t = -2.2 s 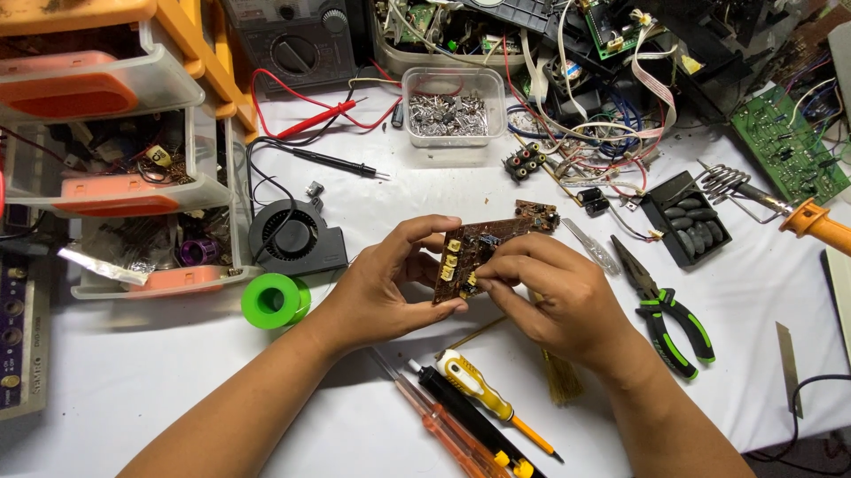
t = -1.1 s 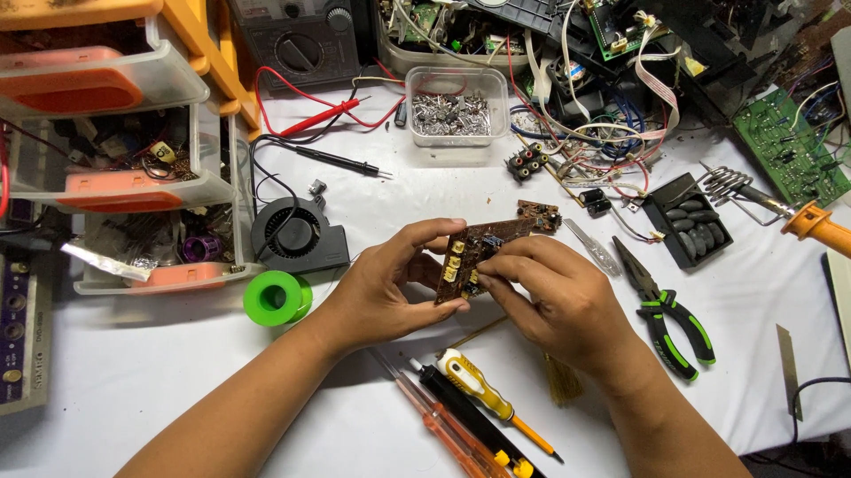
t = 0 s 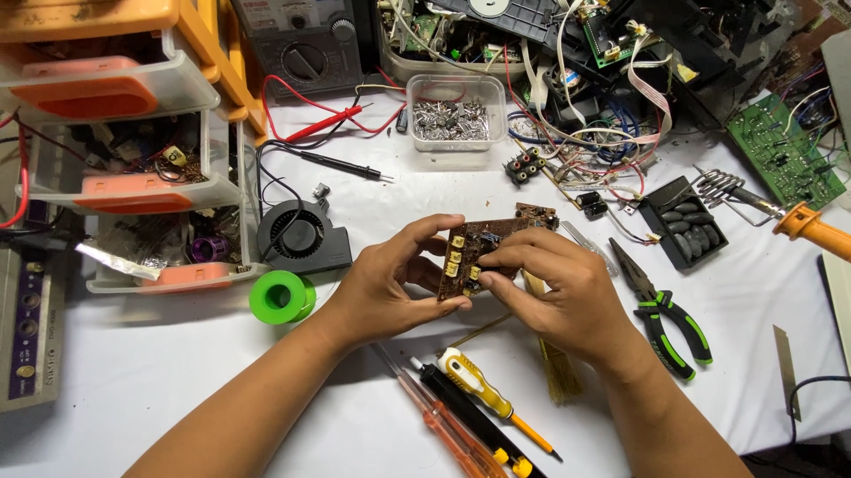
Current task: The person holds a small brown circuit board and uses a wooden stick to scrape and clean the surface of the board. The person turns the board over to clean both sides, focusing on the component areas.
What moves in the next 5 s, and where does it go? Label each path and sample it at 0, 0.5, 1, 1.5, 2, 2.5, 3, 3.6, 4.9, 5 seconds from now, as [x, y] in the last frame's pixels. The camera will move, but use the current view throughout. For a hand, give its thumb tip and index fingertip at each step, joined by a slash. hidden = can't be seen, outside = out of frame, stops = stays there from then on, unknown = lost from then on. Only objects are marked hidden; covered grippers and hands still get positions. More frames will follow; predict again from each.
brown circuit board with yellow connectors and green underside: [480, 254] [481, 251] [468, 233] [458, 220] [470, 238] [474, 240] [472, 242] [466, 245] [464, 253] [465, 253]
thin wooden stick: [484, 328] [484, 328] [470, 343] [536, 305] [572, 212] [537, 246] [530, 253] [525, 256] stops
left hand: [462, 300]/[461, 217] [464, 298]/[461, 213] [455, 285]/[424, 196] [441, 272]/[403, 179] [458, 290]/[425, 190] [457, 289]/[438, 186] [456, 289]/[440, 196] [454, 297]/[443, 204] [455, 301]/[450, 207] [455, 300]/[449, 206]
right hand: [487, 271]/[485, 261] [491, 268]/[486, 261] [484, 341]/[480, 337] [555, 326]/[531, 317] [567, 218]/[561, 209] [499, 251]/[512, 246] [488, 260]/[506, 254] [482, 265]/[506, 257] stops

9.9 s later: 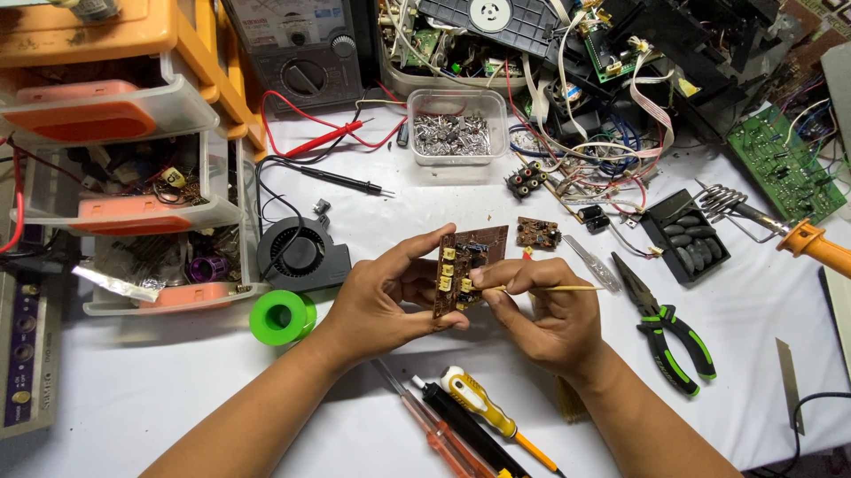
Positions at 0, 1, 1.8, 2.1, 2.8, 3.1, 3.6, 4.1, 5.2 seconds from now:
brown circuit board with yellow connectors and green underside: [469, 268] [470, 282] [460, 296] [461, 295] [458, 278] [447, 306] [450, 310] [443, 312] [443, 313]
thin wooden stick: [536, 288] [561, 291] [552, 271] [552, 271] [545, 302] [550, 336] [522, 317] [494, 281] [491, 275]
left hand: [463, 319]/[453, 225] [494, 336]/[481, 241] [500, 362]/[481, 237] [500, 361]/[482, 242] [457, 335]/[478, 233] [404, 258]/[489, 250] [411, 247]/[480, 230] [415, 245]/[472, 233] [432, 242]/[476, 241]
right hand: [485, 298]/[509, 293] [500, 300]/[528, 298] [494, 301]/[517, 284] [493, 299]/[516, 284] [501, 318]/[530, 308] [492, 327]/[507, 324] [471, 311]/[478, 308] [461, 282]/[462, 274] [459, 277]/[460, 279]

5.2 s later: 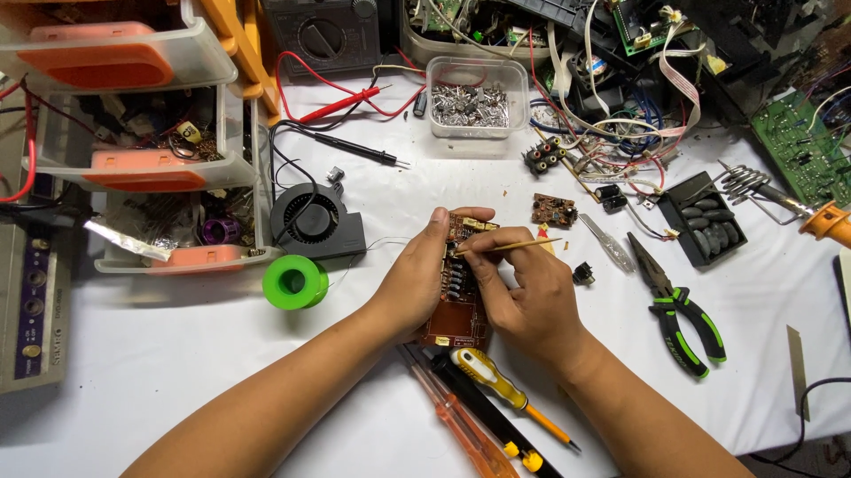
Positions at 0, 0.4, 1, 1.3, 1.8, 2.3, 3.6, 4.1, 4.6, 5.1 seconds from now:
right hand: [474, 248]/[476, 250] [476, 250]/[475, 252] [478, 253]/[478, 254] [482, 252]/[487, 253] [484, 253]/[487, 254] [483, 250]/[483, 251] [484, 248]/[484, 248] [474, 249]/[475, 250] [491, 250]/[494, 251] [480, 252]/[483, 256]

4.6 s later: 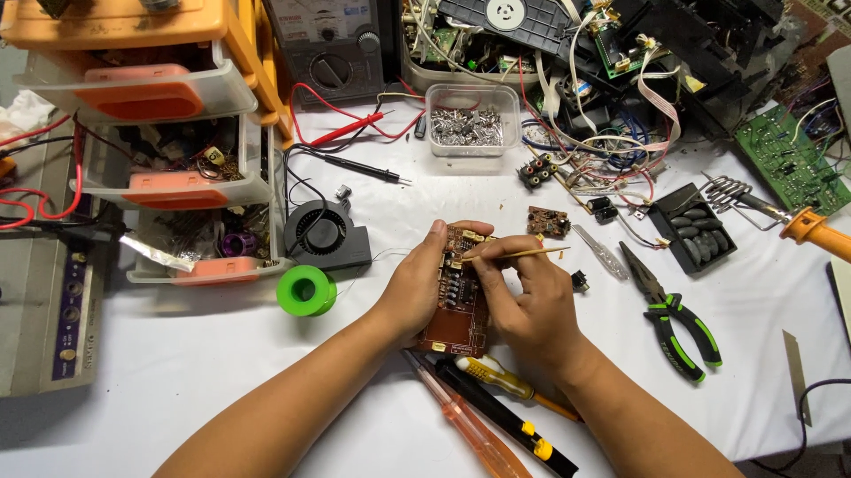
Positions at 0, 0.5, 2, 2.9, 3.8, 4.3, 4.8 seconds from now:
thin wooden stick: [515, 255] [508, 258] [498, 273] [506, 267] stops
right hand: [486, 258]/[489, 259] [476, 261]/[478, 264] [467, 269]/[470, 272] [472, 265]/[476, 263] [471, 262]/[464, 260] stops

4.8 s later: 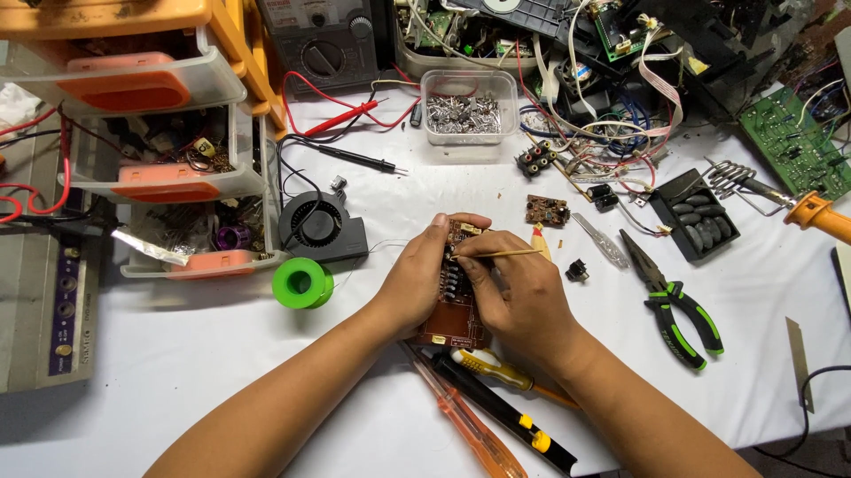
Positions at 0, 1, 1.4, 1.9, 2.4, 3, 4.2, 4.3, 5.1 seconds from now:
brown circuit board with yellow connectors and green underside: [455, 285] [454, 284] [456, 280] [453, 228] [468, 230] [477, 258] [484, 243] [483, 247] [457, 276]
thin wooden stick: [499, 254] [497, 256] [540, 249] [546, 237] [551, 227] [574, 229] hidden hidden [556, 268]
left hand: [445, 222]/[492, 224] [443, 219]/[489, 223] [434, 213]/[493, 214] [491, 260]/[445, 149] [494, 257]/[453, 155] [480, 244]/[492, 237] [484, 247]/[452, 179] [501, 262]/[446, 177] [441, 240]/[480, 202]
right hand: [466, 254]/[462, 254] [466, 256]/[462, 256] [498, 252]/[497, 250] [526, 253]/[517, 258] [513, 237]/[501, 227] [532, 228]/[514, 237] [530, 240]/[519, 237] [537, 235]/[525, 234] [514, 251]/[494, 231]

